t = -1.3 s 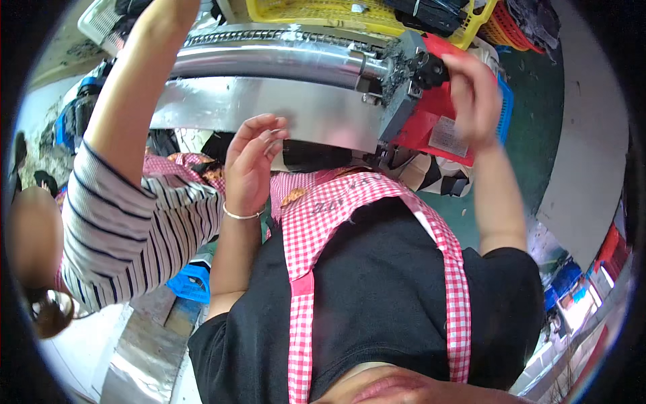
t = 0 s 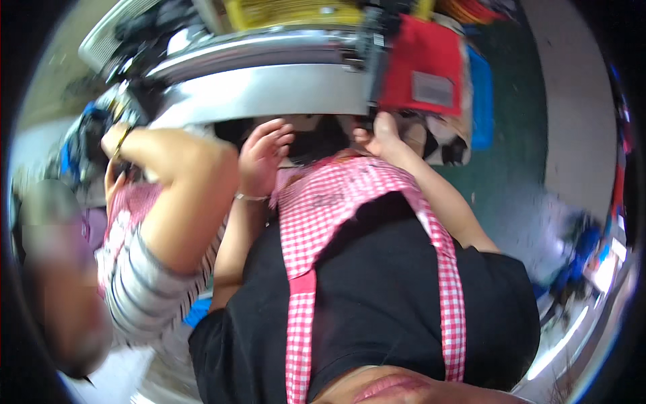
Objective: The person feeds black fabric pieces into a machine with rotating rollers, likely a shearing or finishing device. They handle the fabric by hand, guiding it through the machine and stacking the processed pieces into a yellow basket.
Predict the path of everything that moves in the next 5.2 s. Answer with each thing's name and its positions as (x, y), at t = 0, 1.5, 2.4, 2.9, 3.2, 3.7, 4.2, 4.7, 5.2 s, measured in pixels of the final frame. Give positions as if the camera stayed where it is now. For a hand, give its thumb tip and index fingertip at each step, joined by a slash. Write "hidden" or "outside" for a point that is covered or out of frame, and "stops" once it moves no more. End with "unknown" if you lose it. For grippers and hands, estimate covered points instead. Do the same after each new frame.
cream oval pad: hidden (260, 43) (338, 42) (396, 102) (413, 144) (398, 126) stops
bunch of black fabric strips: (327, 137) (327, 137) (327, 137) (327, 137) (327, 137) (310, 148) stops
left hand: (272, 133)/(278, 121) (253, 136)/(256, 124) (262, 126)/(264, 115) (341, 51)/(341, 34) (334, 26)/(321, 16) (302, 171)/(302, 153) (305, 158)/(293, 133) (301, 154)/(295, 144) (312, 163)/(300, 138)
right hand: (373, 112)/(359, 113) (215, 74)/(215, 43) (272, 75)/(294, 27) (405, 92)/(400, 69) (420, 142)/(420, 136) (357, 174)/(355, 166) (323, 167)/(318, 163) (298, 159)/(306, 154) (305, 148)/(310, 146)

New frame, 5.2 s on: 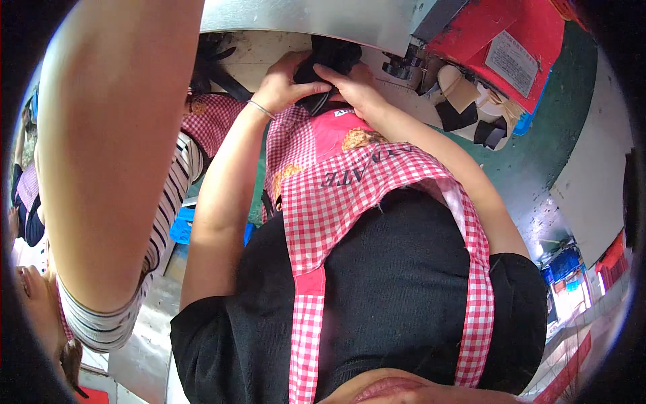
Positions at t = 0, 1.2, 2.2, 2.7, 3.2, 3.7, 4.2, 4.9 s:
bunch of black fabric strips: (324, 71) (335, 74) (370, 68) (391, 116) (384, 82) (318, 15) (321, 21) (324, 16)
left hand: (320, 86)/(310, 53) (328, 83)/(321, 55) (392, 119)/(400, 87) (365, 139)/(375, 107) (348, 88)/(358, 57) (274, 10)/(273, 2) (281, 10)/(273, 10) outside
right hand: (315, 67)/(322, 64) (338, 76)/(336, 69) (406, 75)/(393, 71) (428, 138)/(433, 96) (450, 93)/(449, 77) unknown

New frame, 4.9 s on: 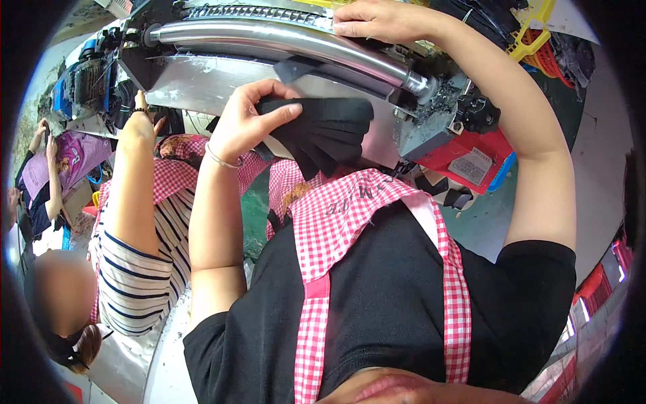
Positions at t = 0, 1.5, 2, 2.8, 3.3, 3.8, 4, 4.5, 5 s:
bunch of black fabric strips: (323, 129) (317, 116) (322, 126) (312, 133) (309, 120) (340, 17) (340, 18) (345, 18) outside
left hand: (300, 108)/(295, 101) (306, 89)/(293, 85) (296, 111)/(289, 93) (298, 94)/(285, 83) (293, 105)/(282, 95) (294, 99)/(283, 90) (284, 101)/(274, 92) (255, 6)/(249, 6) (271, 121)/(263, 104)
right hand: (335, 31)/(339, 32) (348, 9)/(343, 13) outside/(338, 12) outside/(343, 12) (352, 5)/(347, 9) outside/(349, 5) outside/(347, 5) outside/(346, 10) outside

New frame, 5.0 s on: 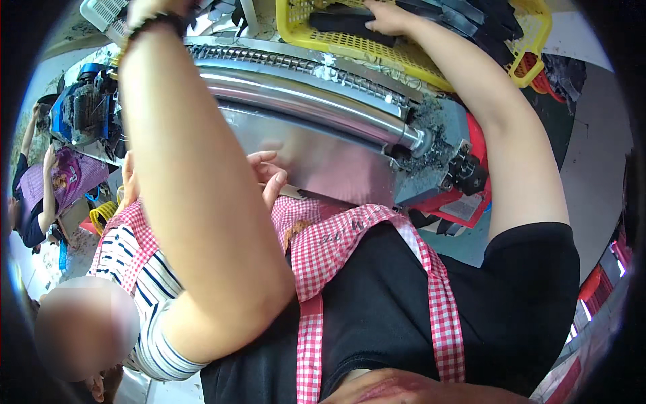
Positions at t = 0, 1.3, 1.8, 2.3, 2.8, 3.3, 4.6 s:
bunch of black fabric strips: hidden (317, 162) (319, 157) (317, 158) (318, 157) (320, 157) (346, 211)
left hand: (273, 173)/(262, 155) (301, 152)/(289, 137) (314, 164)/(307, 155) (311, 161)/(307, 154) (312, 165)/(309, 155) (315, 168)/(311, 152) (340, 221)/(348, 194)
right hand: (346, 22)/(345, 3) (345, 185)/(350, 172) (310, 168)/(333, 146) (317, 168)/(333, 149) (317, 164)/(333, 148) (320, 164)/(333, 149) (368, 218)/(358, 202)

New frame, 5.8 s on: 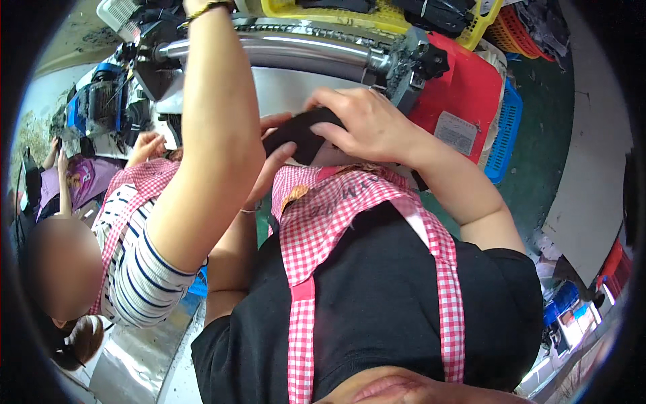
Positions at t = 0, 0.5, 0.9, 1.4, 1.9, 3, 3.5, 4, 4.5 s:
bunch of black fabric strips: (305, 133) (296, 149) (304, 145) (309, 135) (311, 148) (321, 146) stops
left hand: (293, 152)/(286, 119) (281, 139)/(282, 125) (276, 124)/(274, 123) (277, 116)/(272, 113) (264, 131)/(270, 126) (279, 134)/(272, 120) (282, 139)/(275, 120) (270, 148)/(283, 119) (298, 134)/(294, 127)
right hand: (320, 130)/(318, 110) (319, 145)/(318, 122) (325, 33)/(324, 10) (313, 48)/(314, 44) (314, 53)/(318, 50) (371, 35)/(376, 35) (372, 33)/(372, 32) (339, 48)/(341, 52) (339, 43)/(341, 47)

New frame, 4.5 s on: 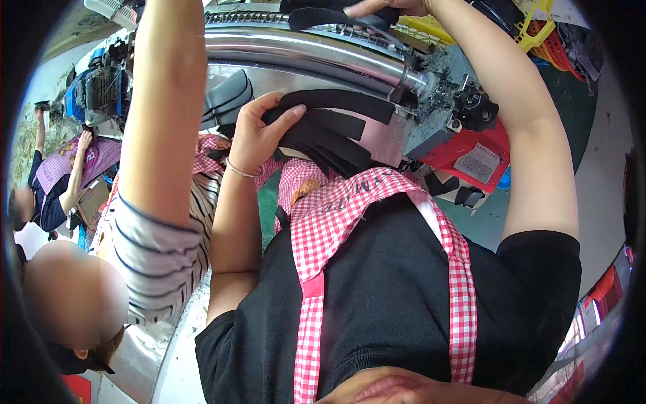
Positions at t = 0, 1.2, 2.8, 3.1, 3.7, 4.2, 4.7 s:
bunch of black fabric strips: (325, 126) (316, 133) (329, 133) (325, 135) (306, 116) (311, 127) (319, 112)
left hand: (303, 114)/(298, 106) (255, 138)/(250, 124) (301, 142)/(298, 112) (301, 137)/(298, 117) (296, 111)/(288, 102) (280, 119)/(277, 105) (294, 112)/(283, 112)
right hand: (348, 13)/(350, 18) (354, 16)/(341, 14) outside outside (308, 13)/(329, 21) (345, 23)/(348, 26) (323, 21)/(340, 29)

